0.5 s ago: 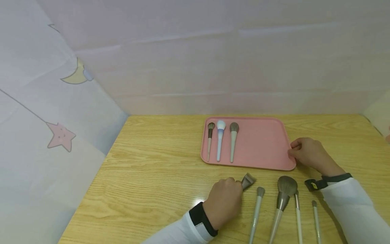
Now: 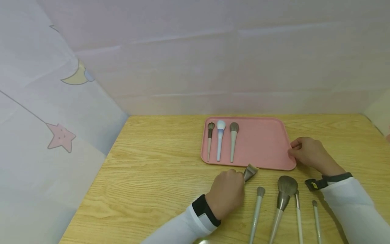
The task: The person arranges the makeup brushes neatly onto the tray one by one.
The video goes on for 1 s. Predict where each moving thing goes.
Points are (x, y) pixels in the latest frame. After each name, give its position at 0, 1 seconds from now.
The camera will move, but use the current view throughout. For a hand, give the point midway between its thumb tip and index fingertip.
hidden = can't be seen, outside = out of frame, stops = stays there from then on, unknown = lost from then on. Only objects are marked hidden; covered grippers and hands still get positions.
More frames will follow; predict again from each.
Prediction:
angled flat makeup brush: (247, 176) (251, 150)
left hand: (242, 187) (250, 162)

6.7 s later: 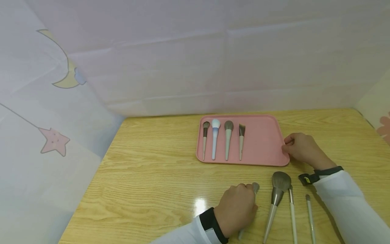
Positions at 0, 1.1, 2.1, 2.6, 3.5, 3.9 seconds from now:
small round brush with grey handle: (255, 192) (254, 192) (250, 187) (251, 178) (262, 156) (263, 139)
left hand: (256, 203) (253, 201) (251, 194) (252, 185) (259, 163) (262, 150)

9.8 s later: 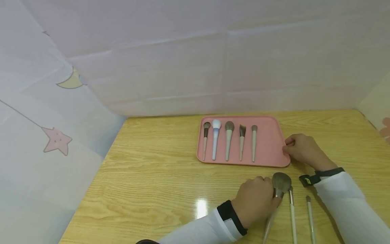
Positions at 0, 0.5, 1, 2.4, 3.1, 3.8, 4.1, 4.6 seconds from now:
large fluffy powder brush: (277, 197) (279, 198) (279, 198) (275, 194) (270, 176) (275, 153) (277, 145) (274, 133)
left hand: (280, 197) (284, 205) (281, 206) (275, 198) (271, 180) (277, 160) (276, 153) (276, 145)

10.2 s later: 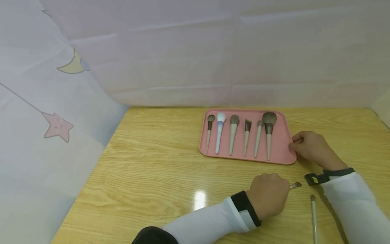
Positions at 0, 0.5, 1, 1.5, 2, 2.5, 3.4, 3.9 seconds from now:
thin eyeshadow brush with white handle: (291, 188) (291, 187) (291, 187) (291, 187) (291, 186) (290, 184) (285, 174) (288, 148)
left hand: (284, 198) (284, 198) (285, 199) (285, 198) (285, 198) (287, 197) (275, 181) (277, 155)

